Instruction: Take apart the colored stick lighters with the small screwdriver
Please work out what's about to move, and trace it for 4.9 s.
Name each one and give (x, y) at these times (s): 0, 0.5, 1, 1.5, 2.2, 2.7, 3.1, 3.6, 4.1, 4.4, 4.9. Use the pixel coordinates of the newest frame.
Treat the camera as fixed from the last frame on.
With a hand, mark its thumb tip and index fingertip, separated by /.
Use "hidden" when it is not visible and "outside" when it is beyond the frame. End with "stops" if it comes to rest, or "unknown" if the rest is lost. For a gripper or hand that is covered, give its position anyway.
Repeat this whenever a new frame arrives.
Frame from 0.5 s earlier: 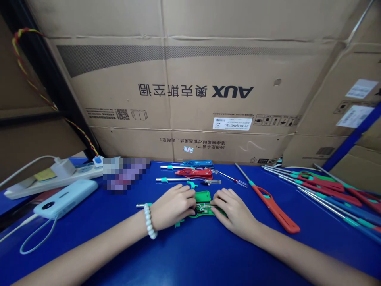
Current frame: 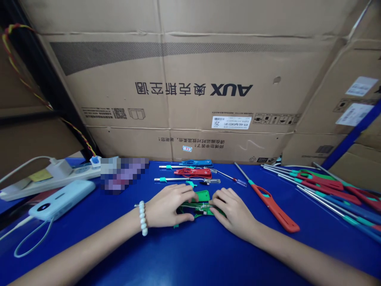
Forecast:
green lighter shell cover: (201, 195) (201, 195) (201, 195) (201, 195) (201, 195) (201, 195) (201, 195) (201, 196) (201, 195) (202, 197) (209, 199)
green lighter shell base: (200, 210) (200, 212) (200, 211) (201, 211) (200, 210) (208, 209) stops
metal nozzle tube with wires: (142, 204) (144, 202) (145, 201) (141, 207) (169, 219) stops
clear gas tank: (208, 207) (209, 205) (209, 205) (209, 208) (210, 206) (209, 213) (210, 218) (226, 180) (222, 188) (220, 187) (219, 192)
left hand: (194, 218)/(196, 206) (193, 220)/(199, 205) (194, 217)/(191, 210) (199, 210)/(194, 215) (199, 209)/(198, 212) (209, 213)/(202, 230) (207, 219)/(198, 235) (199, 191)/(196, 195) (197, 197)/(196, 197) (199, 200)/(201, 198) (209, 203)/(209, 200)
right hand: (211, 207)/(210, 207) (212, 207)/(210, 206) (212, 207)/(211, 205) (212, 210)/(209, 207) (217, 207)/(212, 206) (215, 216)/(212, 213) (219, 221)/(213, 217) (223, 186)/(225, 186) (225, 192)/(224, 195) (222, 190)/(221, 194) (219, 194)/(218, 200)

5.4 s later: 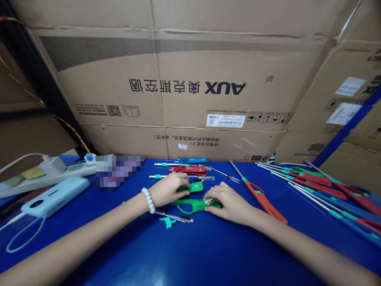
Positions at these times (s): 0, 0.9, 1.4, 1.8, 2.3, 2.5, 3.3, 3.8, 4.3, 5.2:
green lighter shell cover: (193, 188) (203, 194) (199, 183) (190, 183) stops
green lighter shell base: (196, 205) (206, 200) (200, 186) (190, 187) stops
metal nozzle tube with wires: (161, 213) (161, 213) (161, 213) (167, 215) (180, 193) (180, 191) (156, 191) stops
teal plastic trigger: (168, 222) (168, 222) (168, 222) (168, 222) (168, 222) (168, 222) (152, 224) (186, 197) (190, 197) hidden
clear gas tank: (210, 202) (223, 181) (213, 184) (203, 196) (204, 194) stops
red stick lighter: (262, 198) (262, 198) (262, 198) (262, 198) (262, 198) (262, 198) (262, 198) (262, 198) (268, 205) (199, 209)
left hand: (190, 193)/(190, 191) (197, 203)/(198, 197) (195, 191)/(197, 182) (168, 214)/(169, 209) (176, 191)/(173, 195) (176, 190)/(172, 193) (154, 227)/(163, 220) (183, 197)/(189, 195) (181, 206)/(195, 202) (183, 219)/(193, 215)
right hand: (206, 208)/(205, 204) (221, 181)/(221, 186) (213, 188)/(214, 187) (207, 199)/(205, 196) (210, 195)/(206, 196) (210, 195)/(207, 196) (210, 194)/(207, 196) (214, 188)/(214, 191) (248, 180)/(250, 182) (202, 210)/(202, 206)

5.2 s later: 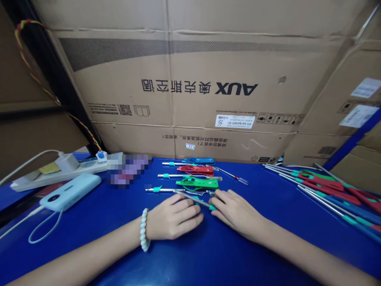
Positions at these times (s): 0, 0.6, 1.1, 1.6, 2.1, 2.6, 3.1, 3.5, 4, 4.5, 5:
red stick lighter: (211, 208) (206, 206) (207, 213) (212, 206) (205, 211) (202, 219) (202, 219) (210, 221) (207, 219) stops
small screwdriver: (237, 179) (237, 179) (237, 179) (237, 179) (237, 179) (237, 179) (237, 179) (236, 177) (232, 179) (226, 192) (226, 192)
left hand: (195, 217)/(204, 214) (196, 208)/(196, 198) (197, 207)/(193, 208) (186, 202)/(179, 196) (194, 217)/(194, 211) (196, 227)/(194, 216) (197, 224)/(191, 216) (197, 232)/(209, 220) (196, 228)/(207, 220) (194, 224)/(205, 220) (194, 222)/(205, 218)
right hand: (212, 210)/(212, 206) (211, 217)/(208, 208) (212, 225)/(211, 219) (220, 218)/(219, 214) (218, 224)/(205, 205) (215, 233)/(206, 214) (221, 194)/(223, 199) (242, 178)/(241, 179) (235, 175)/(233, 172) (227, 196)/(225, 190) (227, 196)/(222, 185)

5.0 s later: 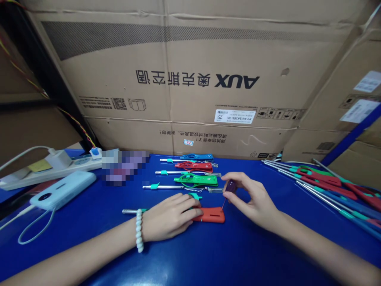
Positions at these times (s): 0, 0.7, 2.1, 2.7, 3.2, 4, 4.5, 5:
right hand: (226, 193)/(222, 182) (226, 192)/(232, 186) (238, 185)/(227, 192) (239, 179)/(230, 192) (236, 182)/(231, 185) (237, 190)/(232, 190) (238, 185)/(234, 191) (233, 190)/(230, 193)

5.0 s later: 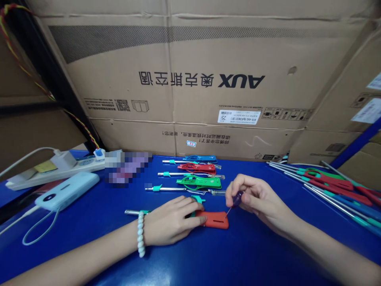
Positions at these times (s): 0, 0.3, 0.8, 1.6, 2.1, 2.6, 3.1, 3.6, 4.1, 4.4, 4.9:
small screwdriver: (236, 199) (239, 195) (236, 195) (237, 192) (243, 183) (246, 176) stops
left hand: (193, 224)/(208, 221) (193, 225)/(208, 220) (193, 224)/(208, 221) (193, 224)/(208, 221) (193, 225)/(208, 221) (193, 225)/(208, 220) (193, 226)/(206, 221) (193, 227)/(203, 228) (193, 229)/(203, 230) (193, 229)/(203, 231) (194, 228)/(205, 227)
right hand: (239, 194)/(235, 197) (245, 189)/(237, 188) (240, 188)/(235, 191) (235, 186)/(232, 187) (243, 169)/(239, 169) (228, 204)/(225, 208) (227, 218)/(227, 223) (225, 218)/(225, 226) (227, 218)/(226, 226) (225, 221)/(224, 228) (230, 201)/(224, 204)

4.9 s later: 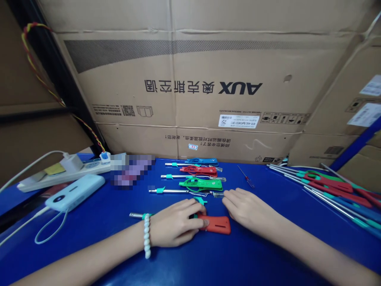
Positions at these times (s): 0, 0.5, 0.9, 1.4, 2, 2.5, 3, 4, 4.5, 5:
red stick lighter: (210, 224) (210, 224) (211, 225) (202, 226) (203, 225) (204, 225) (204, 225) (201, 223) (201, 225) (201, 227)
left hand: (197, 229)/(208, 228) (201, 228)/(211, 226) (204, 234)/(209, 225) (198, 231)/(193, 233) (199, 236)/(194, 233) (199, 233)/(194, 235) (199, 231)/(194, 232) (199, 241)/(196, 235) (197, 244)/(194, 240) (198, 246)/(194, 242)
right hand: (231, 203)/(226, 206) (232, 206)/(228, 209) (216, 229)/(211, 227) (211, 231)/(206, 218) (212, 232)/(208, 222) (210, 232)/(209, 223) (211, 231)/(208, 222) (210, 230)/(202, 217) (213, 230)/(202, 220) (209, 235)/(201, 222)

